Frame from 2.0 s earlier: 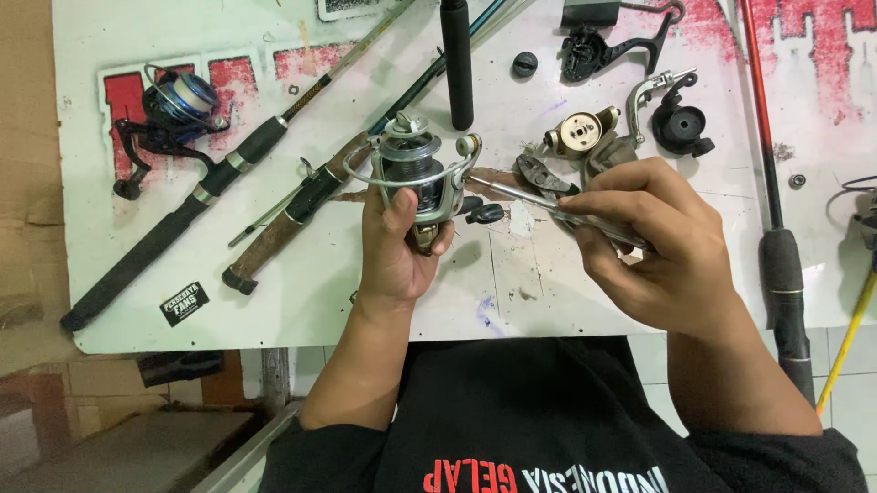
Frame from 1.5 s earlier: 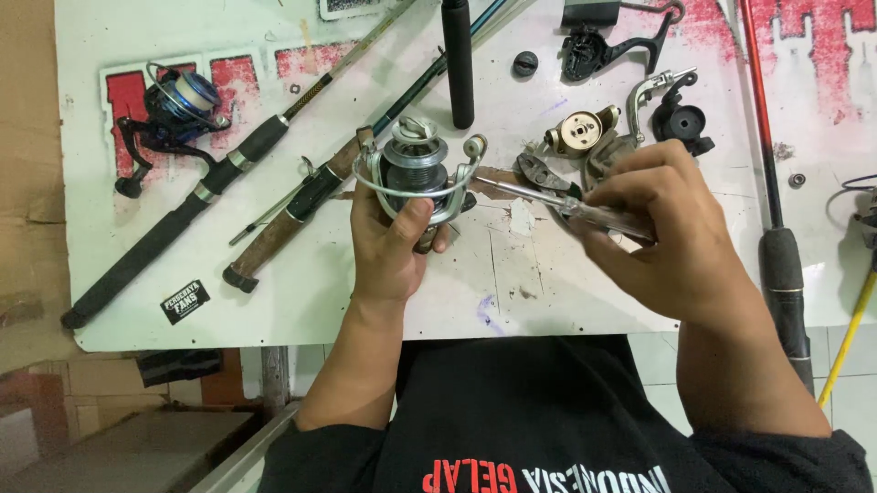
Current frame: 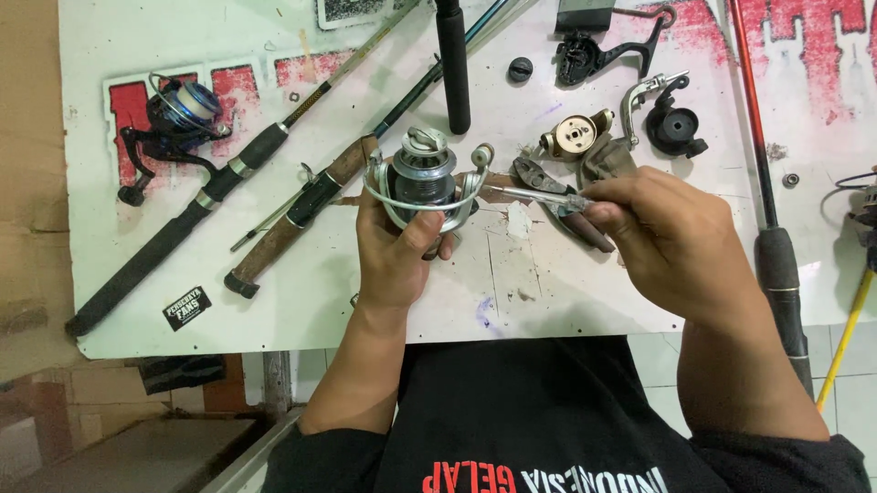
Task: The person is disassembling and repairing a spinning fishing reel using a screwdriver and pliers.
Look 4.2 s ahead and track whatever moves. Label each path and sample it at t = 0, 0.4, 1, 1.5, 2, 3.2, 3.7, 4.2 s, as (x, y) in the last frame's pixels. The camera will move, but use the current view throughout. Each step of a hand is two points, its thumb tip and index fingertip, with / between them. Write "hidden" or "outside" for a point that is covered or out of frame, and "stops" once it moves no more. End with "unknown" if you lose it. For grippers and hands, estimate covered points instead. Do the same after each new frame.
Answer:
silver and gold spinning reel: (423, 185) (426, 188) (429, 186) (431, 195) (431, 193) (424, 193) (477, 200) (491, 214)
clear-handled screwdriver: (565, 201) (570, 202) (575, 207) (576, 207) (575, 211) (575, 186) (568, 191) (564, 197)
black reel crank handle: hidden hidden hidden hidden (479, 217) (485, 234) hidden hidden
left hand: (432, 214)/(417, 164) (439, 218)/(420, 164) (442, 220)/(421, 160) (444, 226)/(426, 168) (441, 220)/(428, 173) (379, 187)/(432, 166) (485, 242)/(455, 149) (515, 258)/(457, 171)
right hand: (584, 212)/(586, 195) (583, 212)/(590, 194) (575, 223)/(610, 192) (580, 218)/(599, 193) (575, 221)/(596, 198) (560, 222)/(580, 201) (534, 224)/(531, 185) (520, 251)/(554, 150)

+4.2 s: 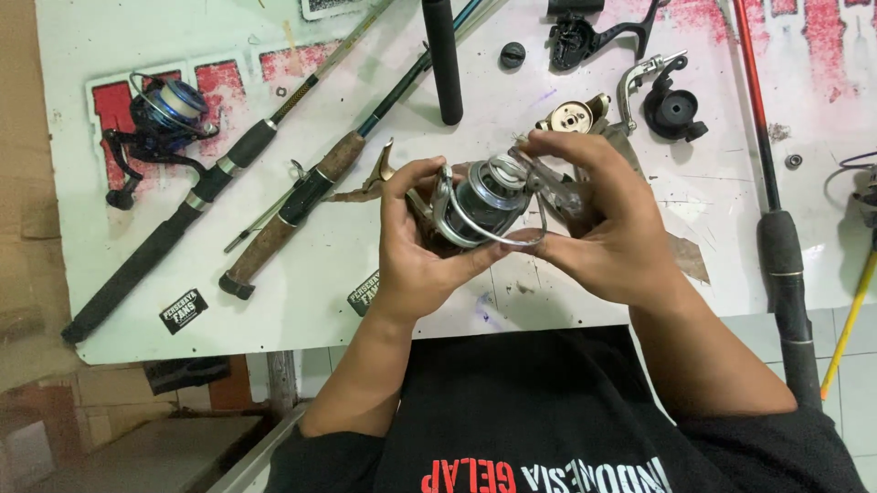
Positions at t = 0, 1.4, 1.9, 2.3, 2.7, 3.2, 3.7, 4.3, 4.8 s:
silver and gold spinning reel: (477, 205) (464, 201) (459, 204) (460, 198) (470, 191) (482, 192) (478, 174) (461, 160) (468, 154)
clear-handled screwdriver: (551, 185) (551, 206) (568, 187) (570, 188) (598, 180) (623, 181) (598, 159) (636, 156) (608, 150)
left hand: (503, 250)/(439, 163) (449, 235)/(437, 190) (416, 226)/(391, 151) (438, 230)/(378, 158) (435, 205)/(421, 137) (451, 225)/(457, 166) (464, 230)/(434, 170) (447, 219)/(418, 160) (456, 210)/(422, 161)
right hand: (508, 243)/(538, 136) (524, 225)/(524, 199) (523, 248)/(521, 203) (516, 245)/(521, 187) (525, 236)/(551, 210) (540, 230)/(563, 188) (554, 204)/(547, 171) (572, 191)/(577, 135) (550, 175)/(545, 140)

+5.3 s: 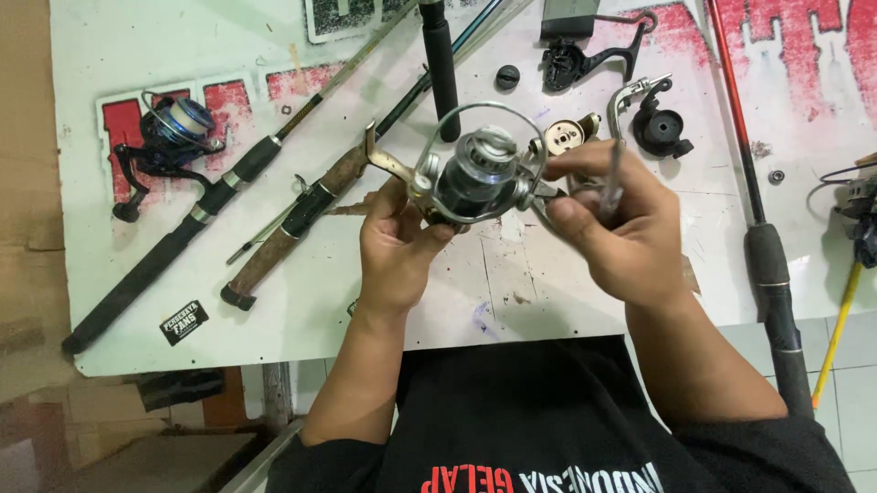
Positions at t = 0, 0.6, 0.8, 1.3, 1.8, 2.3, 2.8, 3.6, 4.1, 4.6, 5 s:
silver and gold spinning reel: (473, 175) (460, 170) (466, 163) (479, 188) (443, 165) (410, 152) (396, 176) (430, 183) (456, 201) (450, 185) (452, 179)
clear-handled screwdriver: (611, 175) (604, 184) (544, 293) (597, 175) (689, 166) (573, 146) (577, 148) (582, 149) (609, 171) (612, 175) (618, 175)
black reel crank handle: hidden hidden hidden hidden hidden (433, 93) (475, 117) (548, 159) (574, 175) stops
left hand: (452, 232)/(430, 176) (445, 226)/(421, 174) (454, 217)/(431, 176) (452, 239)/(445, 181) (418, 217)/(423, 189) (394, 204)/(395, 164) (374, 213)/(388, 187) (399, 218)/(405, 185) (462, 244)/(432, 172) (437, 217)/(428, 161) (441, 215)/(431, 177)
right hand: (554, 208)/(554, 165) (547, 208)/(545, 170) (499, 307)/(475, 266) (550, 193)/(551, 135) (617, 200)/(587, 174) (533, 172)/(534, 139) (447, 180)/(442, 157) (556, 179)/(552, 168) (560, 204)/(567, 187) (553, 202)/(561, 188) (570, 196)/(565, 179)

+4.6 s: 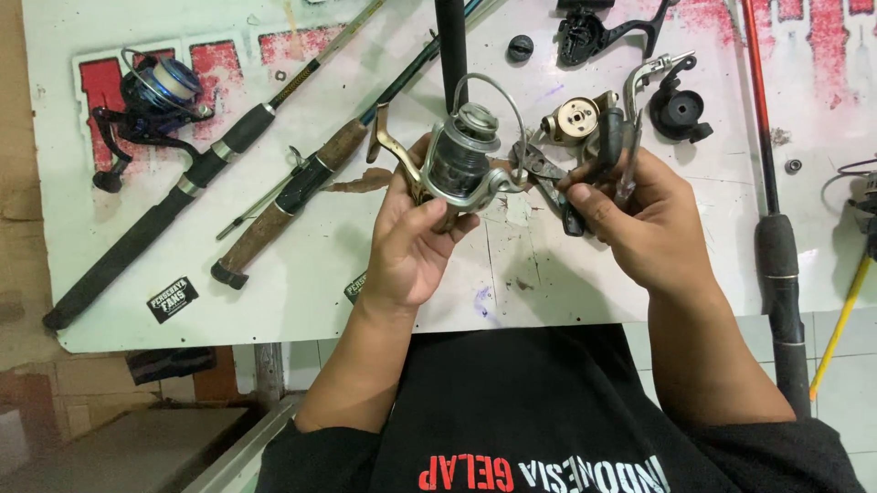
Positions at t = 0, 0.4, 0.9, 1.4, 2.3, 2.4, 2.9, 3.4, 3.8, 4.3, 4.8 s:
silver and gold spinning reel: (456, 164) (457, 158) (448, 156) (443, 154) (437, 147) (437, 149) (438, 153) (439, 149) (460, 138) (487, 138) (492, 164)
clear-handled screwdriver: (632, 159) (637, 159) (646, 159) (640, 161) (556, 251) (551, 253) (534, 258) (499, 246) (518, 240) (542, 233) (562, 228)
black reel crank handle: (595, 164) (592, 164) (594, 168) (594, 169) (517, 231) (516, 230) (501, 230) (485, 224) (494, 212) (520, 210) (546, 208)
left hand: (442, 199)/(432, 137) (445, 196)/(435, 155) (425, 182)/(428, 150) (425, 180)/(410, 149) (416, 183)/(409, 160) (418, 185)/(411, 163) (431, 192)/(419, 178) (435, 198)/(443, 180) (457, 216)/(468, 175) (363, 256)/(473, 195) (471, 339)/(420, 199)
right hand: (566, 186)/(575, 171) (584, 181)/(579, 162) (577, 191)/(584, 170) (571, 192)/(576, 169) (519, 249)/(511, 216) (515, 246)/(507, 213) (508, 244)/(497, 214) (508, 228)/(495, 204) (500, 229)/(493, 199) (518, 224)/(503, 208) (536, 214)/(528, 190)

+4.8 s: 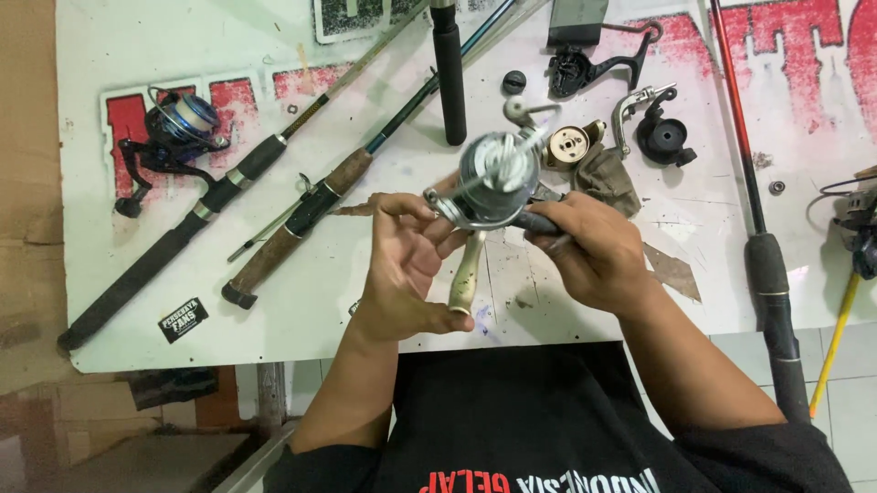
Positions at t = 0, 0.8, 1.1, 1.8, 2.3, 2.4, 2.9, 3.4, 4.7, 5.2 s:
silver and gold spinning reel: (491, 185) (451, 162) (474, 174) (449, 169) (450, 163) (448, 158) (451, 159) (474, 175) (456, 158) (496, 183)
clear-handled screwdriver: (556, 244) (586, 242) (621, 177) (604, 169) (589, 216) (588, 215) (577, 237) (602, 216) (588, 229) (609, 174)
black reel crank handle: (540, 223) (532, 220) (554, 207) (534, 200) (525, 190) (526, 188) (524, 199) (547, 206) (533, 199) (548, 221)
left hand: (473, 348)/(424, 217) (490, 285)/(427, 155) (483, 305)/(450, 170) (456, 292)/(425, 156) (491, 279)/(417, 146) (487, 282)/(417, 147) (487, 272)/(412, 140) (487, 292)/(440, 150) (498, 283)/(423, 156) (511, 328)/(442, 145)
right hand: (532, 231)/(524, 209) (544, 259)/(549, 218) (568, 223)/(591, 195) (552, 200)/(555, 179) (532, 217)/(537, 183) (529, 215)/(532, 174) (521, 233)/(521, 184) (537, 220)/(549, 204) (534, 212)/(553, 182) (557, 172)/(560, 162)

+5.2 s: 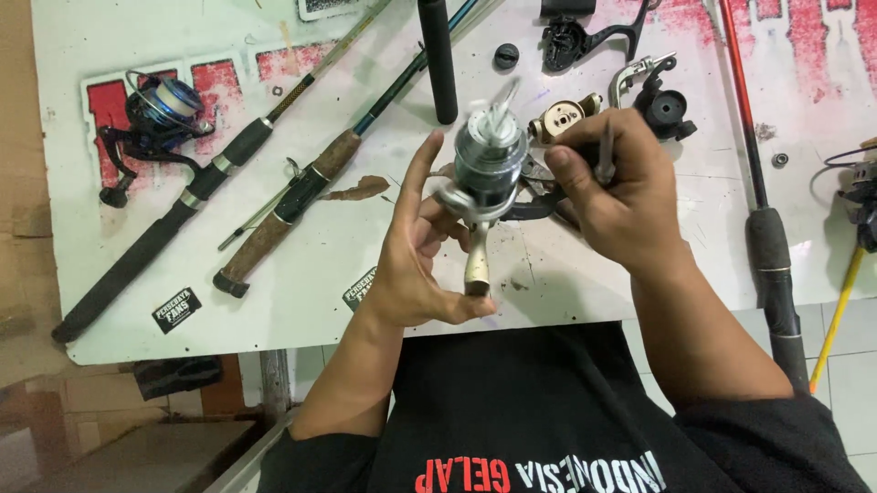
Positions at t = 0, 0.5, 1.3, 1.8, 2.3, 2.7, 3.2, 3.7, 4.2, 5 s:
silver and gold spinning reel: (486, 167) (471, 164) (474, 170) (475, 178) (461, 167) (438, 147) (434, 149) (462, 151) (467, 154) (455, 150)
clear-handled screwdriver: (606, 153) (589, 189) (613, 232) (592, 202) (592, 218) (592, 232) (592, 250) (588, 198) (601, 210) (617, 215)
black reel crank handle: (543, 205) (533, 210) (542, 207) (537, 213) (533, 217) (522, 205) (525, 213) (534, 211) (540, 216) (549, 218)
left hand: (505, 318)/(430, 128) (464, 305)/(430, 130) (495, 299)/(437, 153) (469, 315)/(432, 151) (429, 283)/(440, 161) (461, 260)/(419, 142) (431, 265)/(423, 141) (459, 292)/(432, 139) (450, 293)/(444, 142) (393, 254)/(450, 147)
right hand: (551, 153)/(555, 143) (542, 190)/(543, 168) (547, 229)/(565, 181) (546, 200)/(542, 175) (531, 220)/(534, 197) (515, 234)/(523, 223) (534, 263)/(538, 211) (535, 225)/(527, 183) (545, 231)/(535, 195) (556, 240)/(549, 203)

